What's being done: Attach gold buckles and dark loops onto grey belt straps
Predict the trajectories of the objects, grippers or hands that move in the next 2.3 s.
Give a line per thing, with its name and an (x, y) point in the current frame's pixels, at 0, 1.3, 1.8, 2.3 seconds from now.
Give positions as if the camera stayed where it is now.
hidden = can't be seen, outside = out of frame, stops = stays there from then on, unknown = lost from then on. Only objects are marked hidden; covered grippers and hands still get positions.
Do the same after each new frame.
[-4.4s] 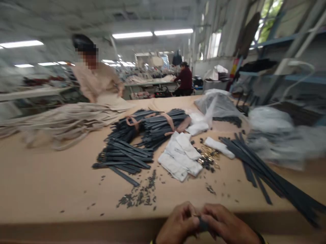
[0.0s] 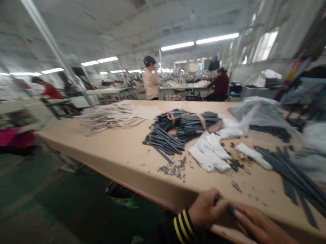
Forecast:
grey belt strap with gold buckle: (230, 209) hidden hidden (235, 131)

